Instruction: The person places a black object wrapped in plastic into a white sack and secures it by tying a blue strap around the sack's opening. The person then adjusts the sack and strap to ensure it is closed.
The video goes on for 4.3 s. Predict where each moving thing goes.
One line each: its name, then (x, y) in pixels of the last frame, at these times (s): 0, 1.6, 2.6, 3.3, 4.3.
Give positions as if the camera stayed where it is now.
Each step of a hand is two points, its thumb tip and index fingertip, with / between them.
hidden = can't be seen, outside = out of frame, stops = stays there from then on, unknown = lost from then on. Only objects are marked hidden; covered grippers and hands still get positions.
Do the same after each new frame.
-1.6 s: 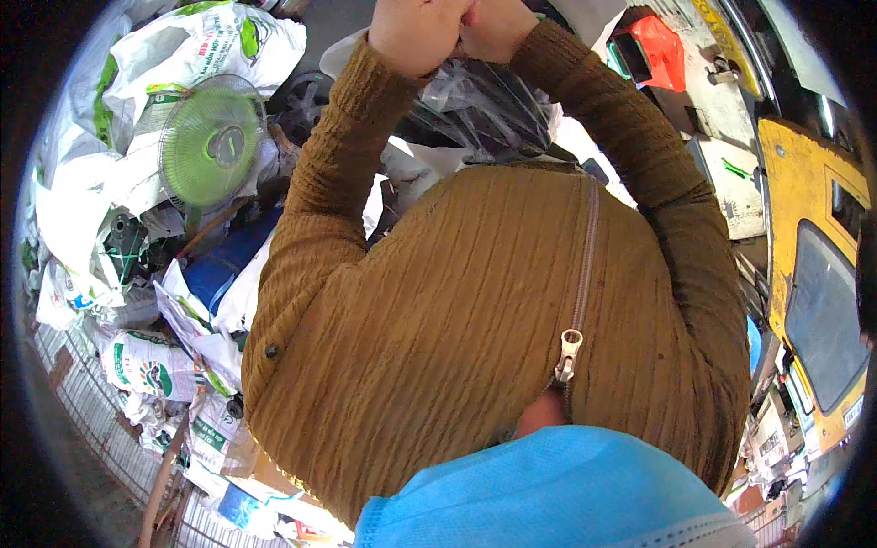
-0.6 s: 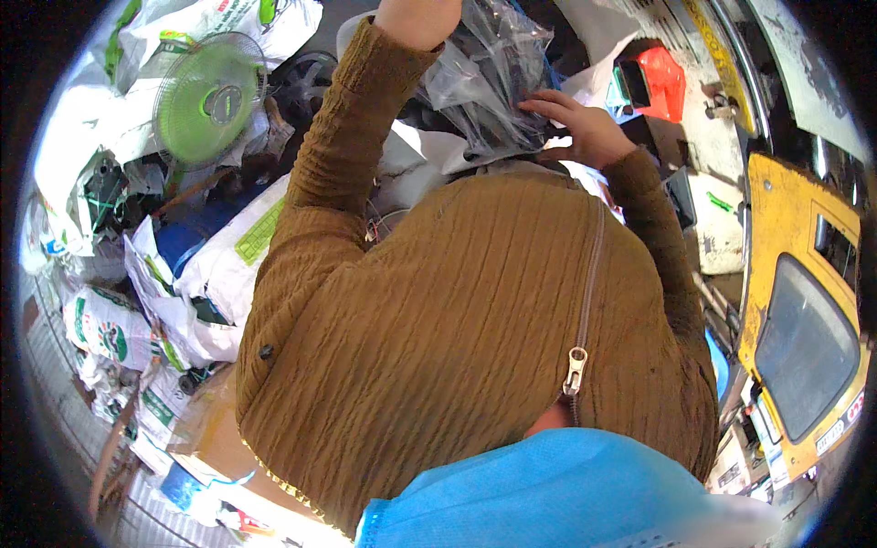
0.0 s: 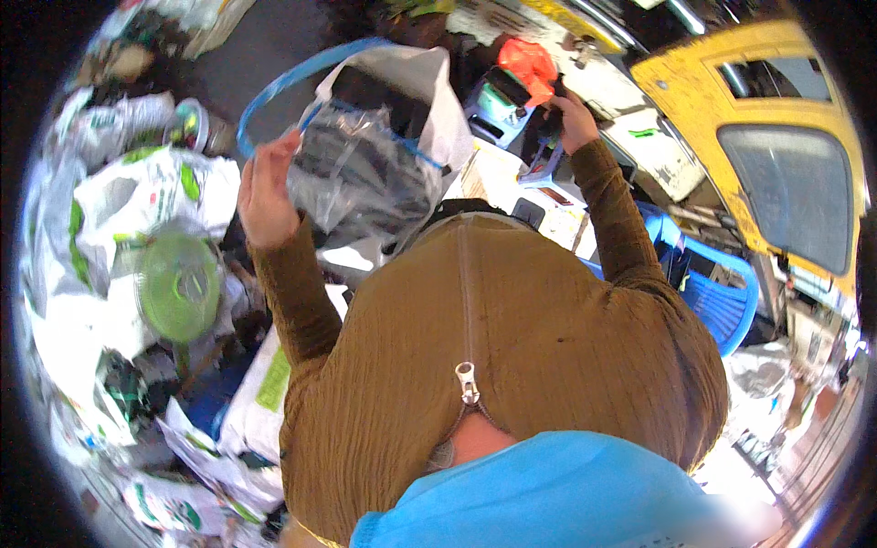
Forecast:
white woven sack: (391, 158) (362, 182) (368, 203) (368, 197) (339, 197)
blue plastic strap: (295, 79) outside (259, 94) (289, 110) (280, 141)
left hand: (260, 151)/(285, 149) (221, 147)/(234, 160) (255, 168)/(249, 154) (265, 155)/(263, 152) (270, 173)/(268, 176)
right hand: (552, 106)/(547, 98) outside (282, 149)/(285, 149) (281, 155)/(286, 156) (253, 130)/(252, 120)

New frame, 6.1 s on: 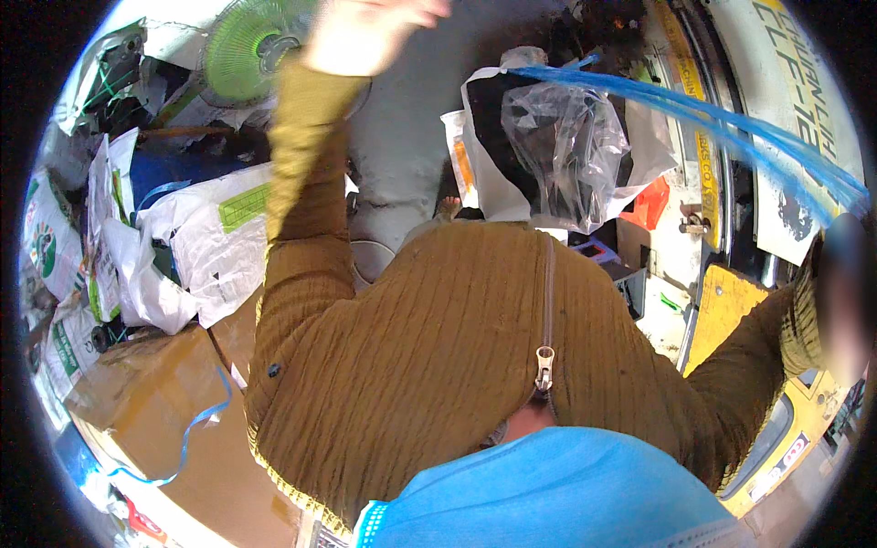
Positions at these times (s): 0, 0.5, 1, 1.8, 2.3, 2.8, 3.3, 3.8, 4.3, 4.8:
black object wrapped in clear plastic: (565, 151) (565, 151) (565, 151) (560, 136) (559, 140) (560, 145) (556, 144) (567, 169) (564, 188) (586, 213)
white woven sack: (565, 151) (554, 153) (558, 157) (587, 139) stops
blue plastic strap: hidden (700, 137) (710, 163) (629, 74) (630, 73) (619, 87) (610, 118) (605, 137) (540, 144) (552, 157)
left hand: (427, 3)/(442, 7) (521, 96)/(539, 79) (523, 89)/(526, 80) (515, 64)/(517, 79) (520, 76)/(520, 89) (525, 103)/(524, 121) (537, 145)/(528, 151) (533, 158)/(527, 151) (524, 149)/(516, 148) (525, 149)/(517, 149)

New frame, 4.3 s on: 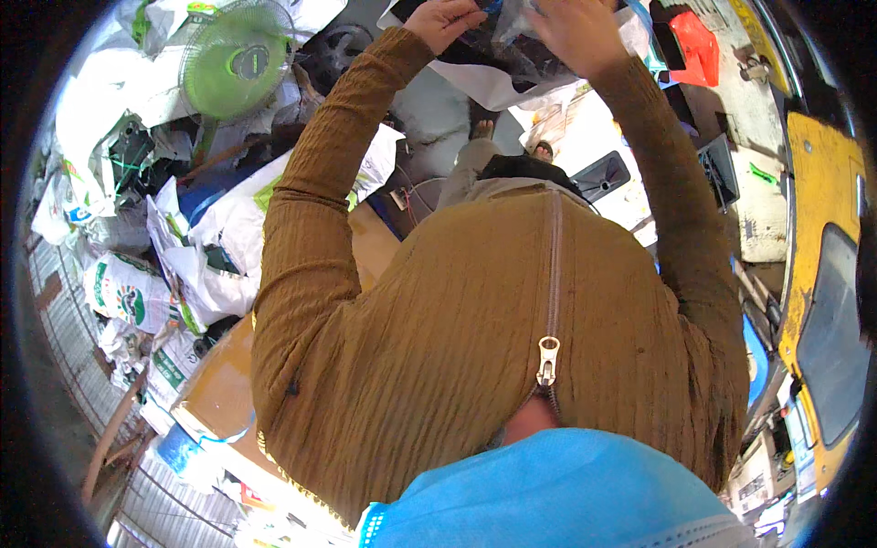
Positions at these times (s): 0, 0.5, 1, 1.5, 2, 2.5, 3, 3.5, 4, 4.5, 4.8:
black object wrapped in clear plastic: (518, 30) (549, 16) stops
white woven sack: (507, 62) (507, 62) (484, 61) (504, 45) (514, 38) (529, 25) (536, 56) (549, 40) (561, 38) (565, 48) (566, 47)
blue plastic strap: (491, 7) (512, 13) (485, 15) (529, 9) (580, 27) (576, 27) (569, 26) (535, 36) (538, 48) (510, 31) (509, 31)
left hand: (475, 19)/(469, 22) (474, 18)/(470, 22) (474, 17)/(466, 21) (495, 15)/(489, 21) (505, 55)/(498, 56) (512, 56)/(508, 53) (524, 47)/(516, 46) (521, 46)/(515, 42) (535, 84)/(536, 72) (534, 108)/(536, 101) (536, 99)/(532, 91)
right hand: (536, 7)/outside (548, 119)/(532, 93) (496, 111)/(510, 92) (503, 85)/(509, 79) (498, 77)/(505, 73) (506, 75)/(512, 70) (520, 66)/(522, 63) (551, 40)/(545, 24) (563, 44)/(556, 38) (563, 85)/(544, 75) (584, 100)/(561, 88)

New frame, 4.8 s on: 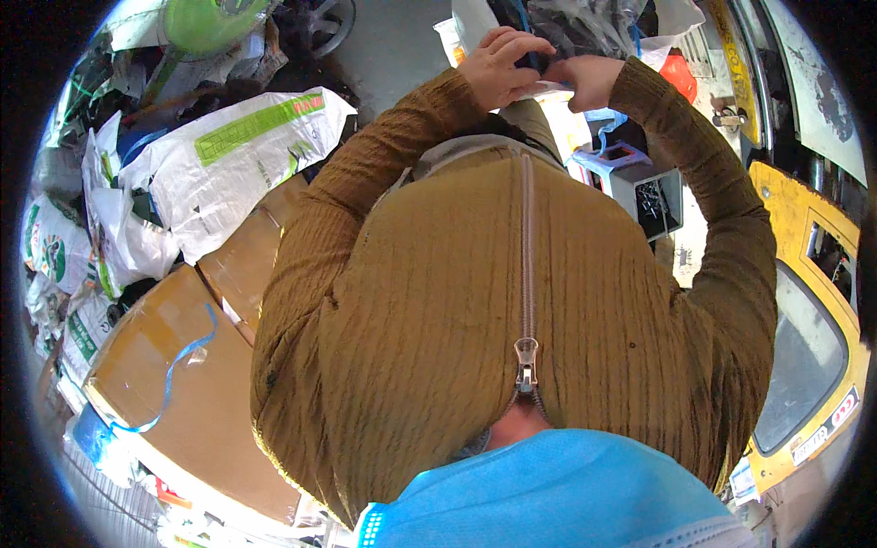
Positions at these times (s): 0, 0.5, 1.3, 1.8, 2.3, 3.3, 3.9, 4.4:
white woven sack: (569, 52) (561, 43) (559, 43) (567, 47) (566, 49) (557, 49) (556, 47) (549, 66)
blue plastic strap: (526, 21) (538, 36) (566, 42) (550, 49) (544, 34) (545, 29) (538, 28) (519, 35)
left hand: (533, 89)/(533, 80) (540, 78)/(527, 69) (535, 91)/(535, 81) (538, 85)/(534, 76) (536, 74)/(526, 63) (573, 122)/(553, 109) (566, 109)/(550, 103) (550, 112)/(535, 108)
right hand: (575, 103)/(553, 87) (565, 89)/(551, 72) (608, 104)/(590, 83) (569, 84)/(562, 85) (581, 87)/(562, 72) (576, 105)/(580, 101) (574, 106)/(580, 97) (562, 128)/(550, 126)

